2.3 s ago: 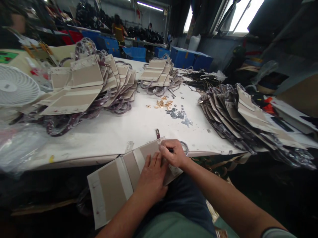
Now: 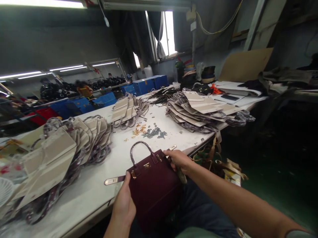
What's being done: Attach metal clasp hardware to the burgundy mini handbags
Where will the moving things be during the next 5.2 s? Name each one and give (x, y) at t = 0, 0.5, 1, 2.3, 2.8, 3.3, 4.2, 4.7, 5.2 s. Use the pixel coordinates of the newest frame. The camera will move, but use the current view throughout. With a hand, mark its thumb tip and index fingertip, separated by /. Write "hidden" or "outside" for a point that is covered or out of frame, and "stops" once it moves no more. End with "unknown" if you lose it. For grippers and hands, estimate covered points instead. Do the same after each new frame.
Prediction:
burgundy handbag panel with beige backing: (155, 188) (149, 177) (149, 174) (148, 175) (149, 174) (148, 174) (148, 174) (146, 174) (149, 172)
awl with pale wooden handle: (182, 176) hidden hidden (136, 156) (136, 158) (136, 158) hidden hidden hidden
left hand: (132, 171)/(140, 166) (137, 166)/(136, 165) (135, 167)/(133, 168) (135, 167)/(133, 168) (135, 166)/(134, 167) (134, 165)/(134, 167) (134, 164)/(133, 167) (132, 163)/(131, 166) (142, 175)/(137, 172)
right hand: (164, 151)/(167, 158) (159, 149)/(164, 157) (152, 152)/(158, 156) (124, 146)/(128, 148) (123, 149)/(127, 151) (123, 150)/(127, 152) (131, 151)/(134, 151) (151, 160)/(150, 159) (144, 201)/(140, 173)

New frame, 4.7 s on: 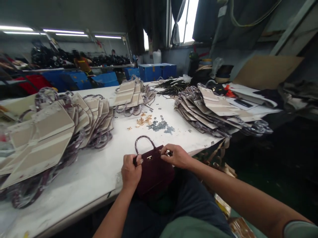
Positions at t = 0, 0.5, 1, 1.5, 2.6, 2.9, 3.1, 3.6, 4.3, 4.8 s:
burgundy handbag panel with beige backing: (155, 171) (164, 172) outside (187, 188) (177, 164) (176, 165) (178, 165) (178, 168) (179, 170) (180, 167)
awl with pale wooden handle: hidden hidden hidden hidden (157, 160) (153, 161) (144, 159) (143, 169) hidden hidden
left hand: (138, 156)/(137, 159) (158, 177)/(149, 170) unknown
right hand: (162, 156)/(161, 155) (156, 205)/(155, 173) outside/(205, 207) (165, 177)/(163, 173) (161, 141)/(165, 150) (149, 149)/(155, 159) (135, 158)/(144, 165) (133, 164)/(144, 170) (153, 159)/(156, 161) (156, 159)/(158, 162)

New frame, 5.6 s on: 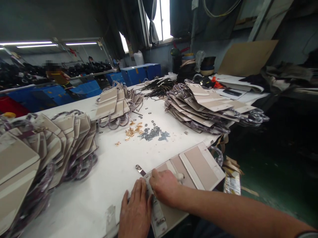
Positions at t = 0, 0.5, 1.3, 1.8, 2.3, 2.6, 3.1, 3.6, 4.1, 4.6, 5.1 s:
burgundy handbag panel with beige backing: (183, 185) (179, 185) (184, 181) (184, 180) (184, 180) (183, 180) (184, 183) (194, 186) (202, 189) (201, 190) (199, 185)
awl with pale wooden handle: (178, 177) (180, 164) (183, 147) hidden hidden hidden hidden (159, 176) (143, 177) (141, 178) (130, 177)
small metal backing plate: hidden hidden (164, 142) (143, 184) (146, 182) (146, 182) (148, 180) (149, 181) hidden hidden hidden
left hand: (148, 196)/(146, 182) (147, 198)/(145, 182) (146, 199)/(144, 183) (147, 198)/(143, 183) (146, 198)/(142, 183) (141, 187)/(138, 177) (151, 177)/(145, 185) (149, 176)/(145, 182) (146, 178)/(145, 183) (146, 178)/(144, 183) (145, 179)/(144, 187)
right hand: (153, 187)/(152, 184) (159, 153)/(160, 153) (166, 145)/(165, 146) (148, 184)/(144, 186) (150, 183)/(147, 183) (149, 184)/(149, 181) (150, 182)/(151, 178) (153, 157)/(160, 167) (139, 163)/(148, 171) (132, 165)/(143, 173) (116, 183)/(128, 185)

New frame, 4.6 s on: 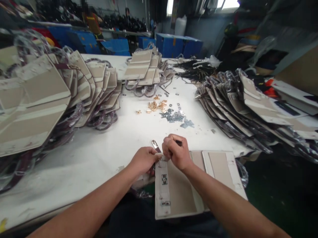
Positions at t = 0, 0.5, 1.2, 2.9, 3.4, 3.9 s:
burgundy handbag panel with beige backing: (198, 184) (197, 179) (200, 179) (235, 133) (254, 107) (254, 107)
awl with pale wooden handle: (170, 153) (159, 147) (168, 151) outside (287, 168) (210, 156)
right hand: (165, 136)/(173, 150) (143, 146)/(155, 155) (158, 142)/(167, 154) outside (214, 113)/(211, 112) (182, 144)/(180, 145)

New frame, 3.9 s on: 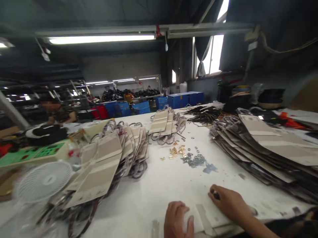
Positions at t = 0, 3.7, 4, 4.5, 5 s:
burgundy handbag panel with beige backing: (99, 167) (166, 229) outside outside outside

